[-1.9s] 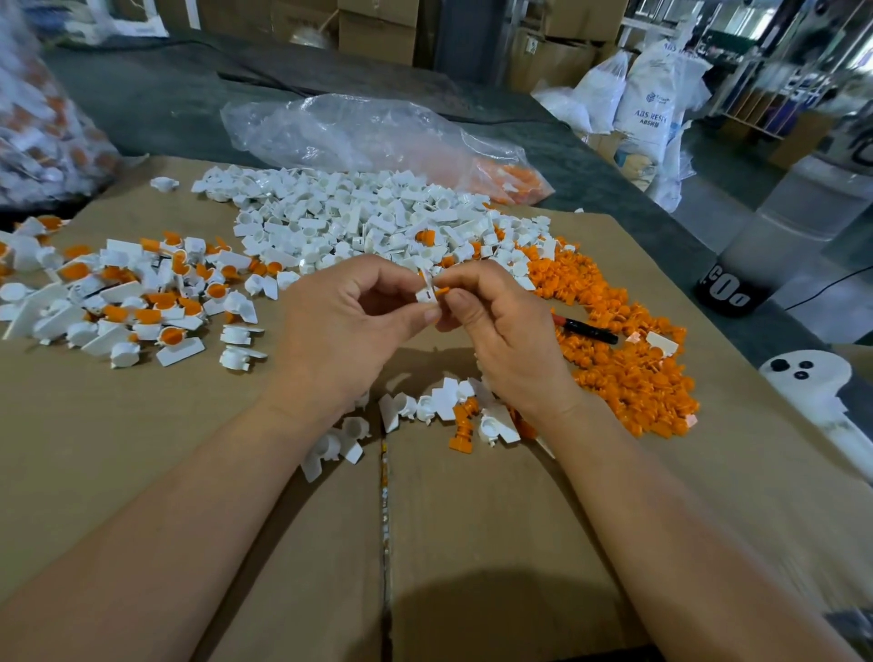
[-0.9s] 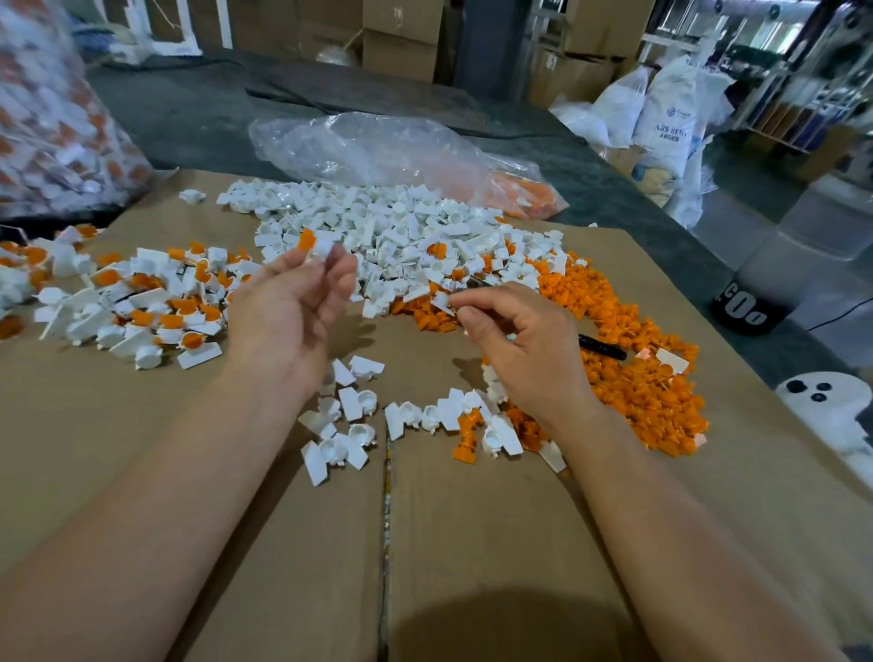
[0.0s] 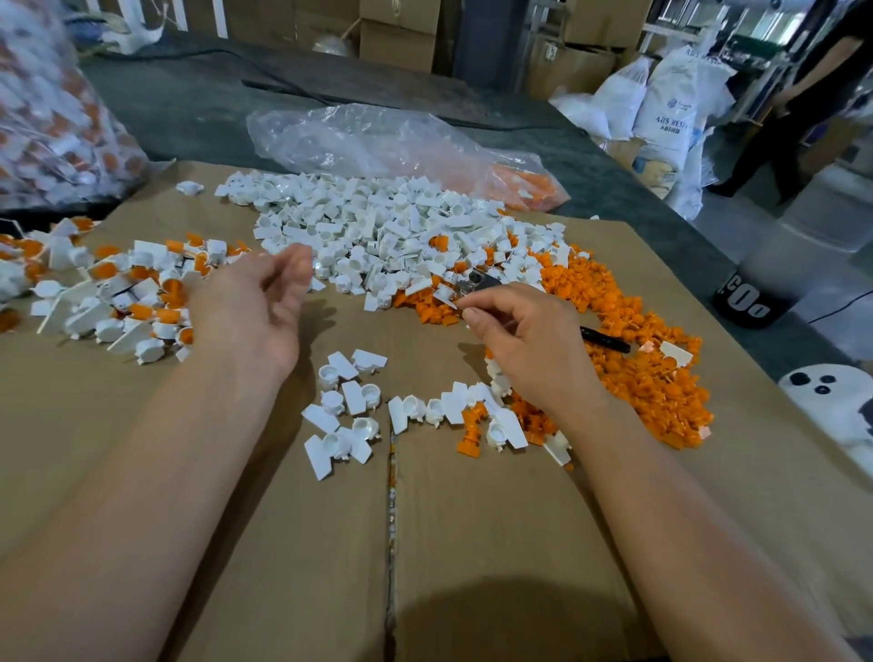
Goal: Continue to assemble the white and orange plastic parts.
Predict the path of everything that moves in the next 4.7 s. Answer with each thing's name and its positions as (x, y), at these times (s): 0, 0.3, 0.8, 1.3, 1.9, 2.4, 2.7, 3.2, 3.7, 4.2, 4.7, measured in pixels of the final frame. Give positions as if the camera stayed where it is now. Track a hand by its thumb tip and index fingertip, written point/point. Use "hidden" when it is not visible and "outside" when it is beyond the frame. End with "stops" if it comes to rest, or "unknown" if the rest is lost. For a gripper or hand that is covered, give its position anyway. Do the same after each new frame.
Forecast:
white plastic part: hidden hidden hidden hidden (413, 298) (434, 306) (434, 293) (437, 331) (435, 320) stops
orange plastic part: hidden hidden hidden hidden hidden (445, 302) (456, 292) (453, 324) (449, 318) stops
left hand: (277, 257)/(279, 245) (373, 289)/(388, 272) (379, 314)/(392, 308) (390, 315)/(403, 306) (417, 304)/(433, 266) (436, 320)/(458, 291) (435, 307)/(448, 277) (451, 342)/(450, 321) (445, 338)/(444, 312) (445, 349)/(449, 293) (448, 341)/(437, 303)
right hand: (467, 305)/(454, 296) (472, 307)/(464, 297) (503, 298)/(501, 306) (473, 344)/(478, 333) (463, 313)/(473, 309) (446, 300)/(446, 284) (453, 297)/(453, 289) (449, 332)/(449, 337) (448, 321)/(443, 322) (447, 318)/(437, 305) (434, 318)/(433, 295)

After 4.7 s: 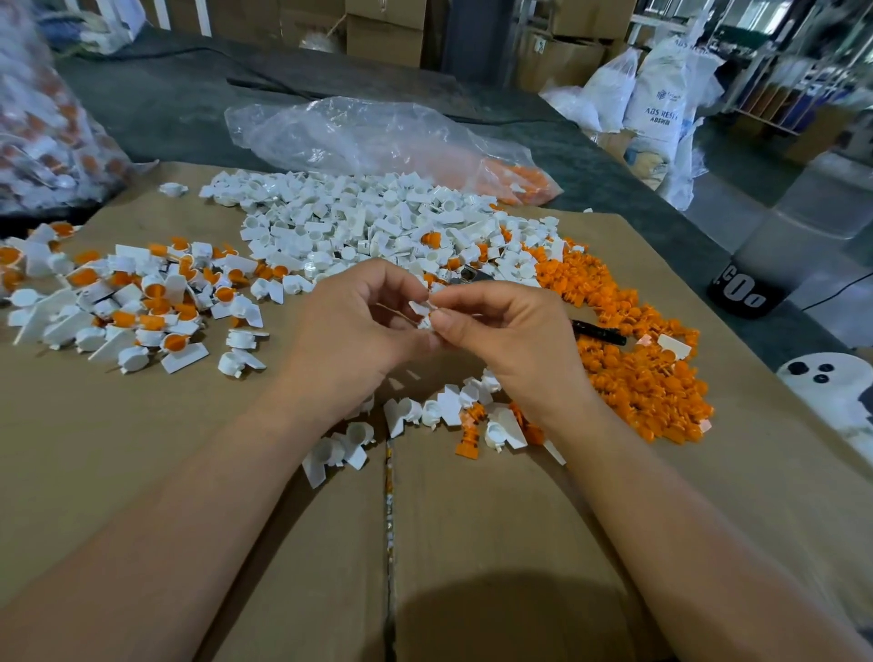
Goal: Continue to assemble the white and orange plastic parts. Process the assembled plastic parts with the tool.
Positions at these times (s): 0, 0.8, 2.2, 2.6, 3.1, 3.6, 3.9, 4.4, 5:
white plastic part: (423, 317) (420, 307) (415, 305) (419, 310) (419, 308) (411, 301) (411, 295) (412, 297) (393, 272)
orange plastic part: (437, 320) (436, 316) (434, 312) (437, 319) (438, 319) (429, 303) (426, 299) (428, 301) (411, 273)
pliers with cloth-wrapped handle: (593, 332) (593, 332) (593, 332) (593, 332) (593, 332) (593, 332) (593, 332) (501, 311) (518, 262)
left hand: (443, 341)/(431, 302) (434, 325)/(430, 318) (432, 324)/(424, 317) (431, 330)/(425, 322) (435, 328)/(428, 323) (423, 314)/(419, 307) (424, 309)/(417, 299) (426, 309)/(419, 301) (410, 283)/(402, 276)
right hand: (428, 318)/(426, 294) (426, 338)/(428, 262) (426, 334)/(425, 275) (430, 336)/(423, 279) (430, 335)/(427, 283) (503, 307)/(537, 268) (494, 351)/(542, 295) (512, 338)/(532, 298) (533, 304)/(528, 294)

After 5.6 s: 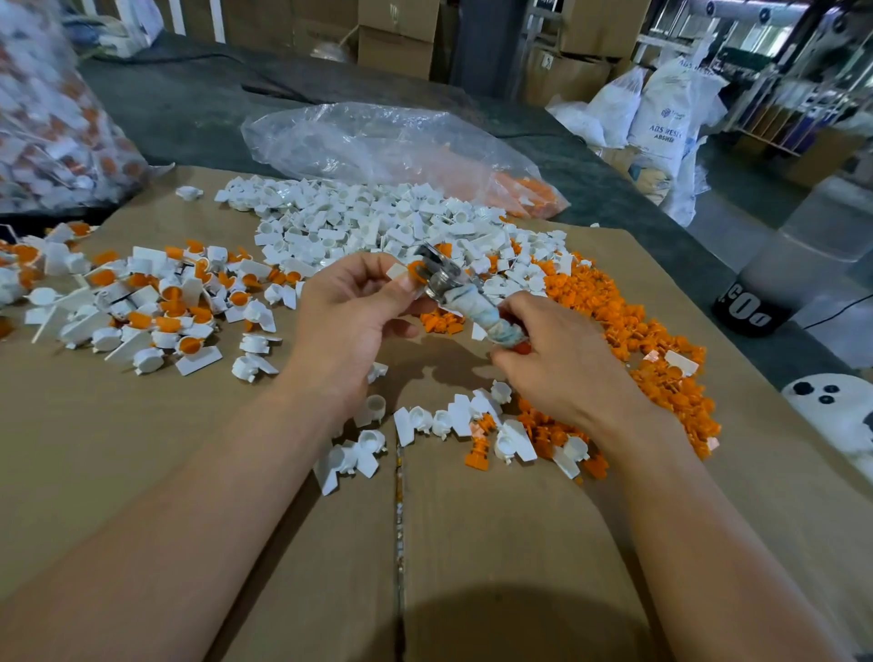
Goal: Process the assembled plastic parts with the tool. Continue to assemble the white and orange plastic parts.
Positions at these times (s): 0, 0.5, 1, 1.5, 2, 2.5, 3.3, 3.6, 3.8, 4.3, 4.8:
white plastic part: (398, 272) (396, 279) (402, 282) (406, 286) (400, 284) (402, 283) (386, 282) (392, 282) (388, 279) (407, 293) (406, 293)
orange plastic part: (416, 272) (414, 279) (420, 284) (424, 290) (420, 287) (420, 285) (404, 283) (410, 282) (405, 275) (420, 286) (417, 300)
pliers with cloth-wrapped handle: (477, 306) (473, 312) (484, 318) (492, 324) (480, 317) (480, 316) (457, 317) (467, 313) (493, 292) (501, 315) (499, 324)
left hand: (417, 278)/(413, 274) (413, 286)/(408, 281) (413, 293)/(415, 289) (418, 294)/(420, 290) (416, 293)/(412, 288) (419, 292)/(415, 288) (403, 294)/(398, 290) (411, 293)/(398, 291) (409, 284)/(398, 285) (408, 303)/(408, 290) (397, 299)/(414, 278)
right hand: (482, 347)/(489, 329) (480, 355)/(492, 350) (500, 368)/(511, 360) (501, 369)/(515, 364) (487, 361)/(511, 362) (484, 359)/(503, 358) (473, 358)/(492, 359) (476, 351)/(490, 342) (493, 330)/(506, 314) (484, 344)/(524, 301) (480, 352)/(519, 308)

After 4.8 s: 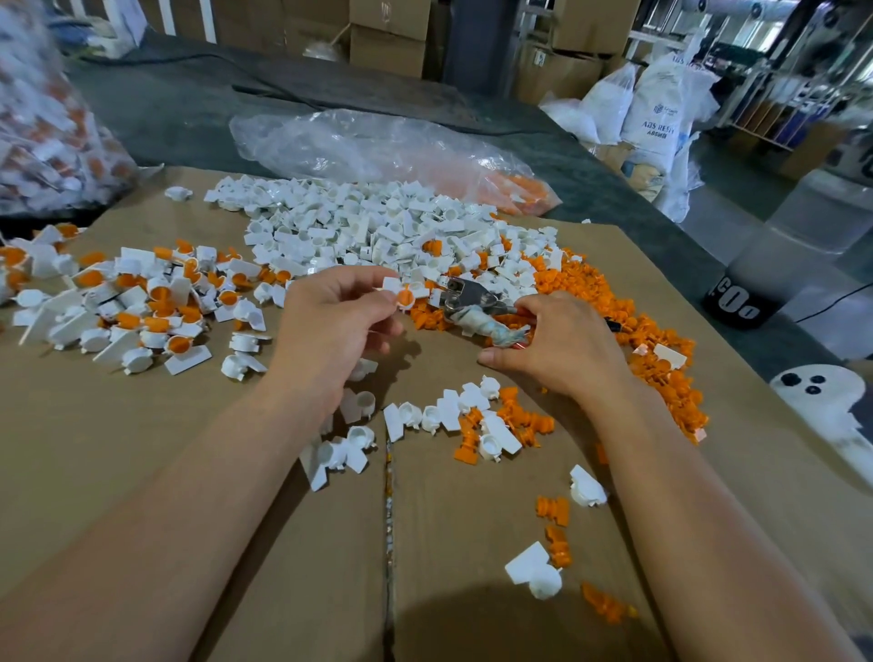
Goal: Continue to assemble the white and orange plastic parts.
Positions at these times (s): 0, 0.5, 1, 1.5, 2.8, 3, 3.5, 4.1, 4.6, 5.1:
pliers with cloth-wrapped handle: (488, 319) (487, 319) (489, 319) (486, 311) (592, 329) stops
orange plastic part: hidden hidden hidden hidden (458, 315) (440, 310) (439, 316) (444, 314) (440, 317) (441, 321)
left hand: (386, 296)/(402, 274) (291, 297)/(305, 266) (385, 360)/(382, 344) (418, 318)/(398, 321) (425, 324)/(439, 296) (427, 322)/(437, 303) (419, 314)/(420, 311) (438, 336)/(447, 302) (433, 322)/(443, 306) (432, 325)/(449, 305)
right hand: (470, 348)/(509, 304) (469, 349)/(509, 302) (470, 354)/(506, 297) (467, 326)/(504, 292) (438, 322)/(438, 287) (440, 315)/(428, 285) (444, 316)/(428, 295) (445, 314)/(439, 295) (439, 321)/(437, 285) (437, 328)/(434, 296)

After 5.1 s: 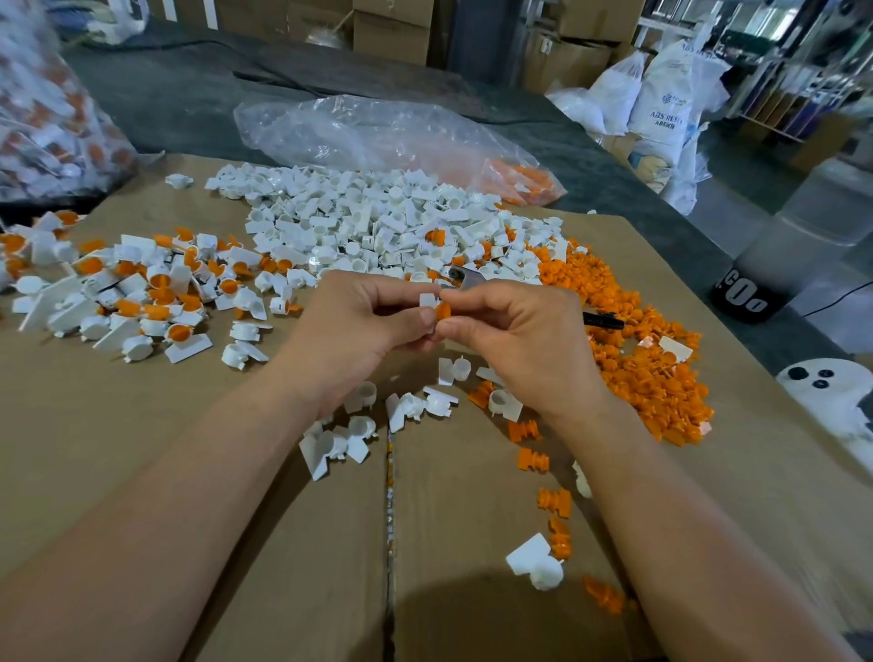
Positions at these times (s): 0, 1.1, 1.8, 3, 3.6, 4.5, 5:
left hand: (435, 315)/(452, 295) (435, 322)/(425, 319) (436, 317)/(426, 313) (437, 328)/(430, 320) (440, 316)/(434, 310) (438, 325)/(428, 317) (435, 321)/(425, 317)
right hand: (439, 318)/(437, 285) (430, 321)/(429, 285) (434, 328)/(432, 267) (432, 329)/(434, 287) (443, 308)/(429, 295) (432, 325)/(441, 272) (431, 332)/(441, 257)

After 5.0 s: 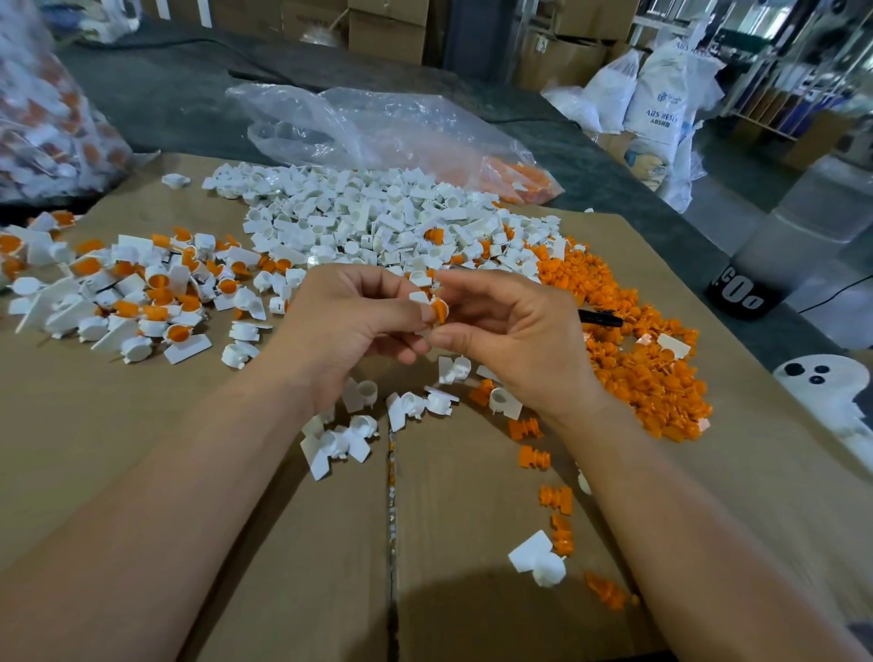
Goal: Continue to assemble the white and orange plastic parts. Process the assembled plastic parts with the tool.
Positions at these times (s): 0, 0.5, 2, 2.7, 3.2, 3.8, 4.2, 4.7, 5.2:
pliers with cloth-wrapped handle: (597, 318) (597, 318) (597, 318) (597, 318) (597, 318) (490, 288) (506, 263) (465, 273) (451, 282)
white plastic part: (420, 300) (425, 305) (424, 306) (416, 301) (417, 299) (416, 299) (408, 284) (380, 251) (374, 245)
orange plastic part: (439, 310) (444, 313) (442, 314) (434, 305) (435, 303) (434, 301) (426, 283) (400, 249) (394, 245)
left hand: (435, 319)/(426, 315) (441, 325)/(432, 319) (443, 324)/(431, 316) (428, 317)/(421, 313) (429, 313)/(425, 309) (431, 310)/(422, 305) (427, 294)/(416, 289) (402, 255)/(393, 255) (395, 250)/(389, 249)
right hand: (432, 330)/(441, 255) (435, 324)/(431, 288) (444, 312)/(433, 310) (505, 314)/(535, 265) (492, 360)/(523, 284) (505, 310)/(513, 294) (506, 287)/(523, 280) (476, 314)/(480, 275) (469, 325)/(477, 317)

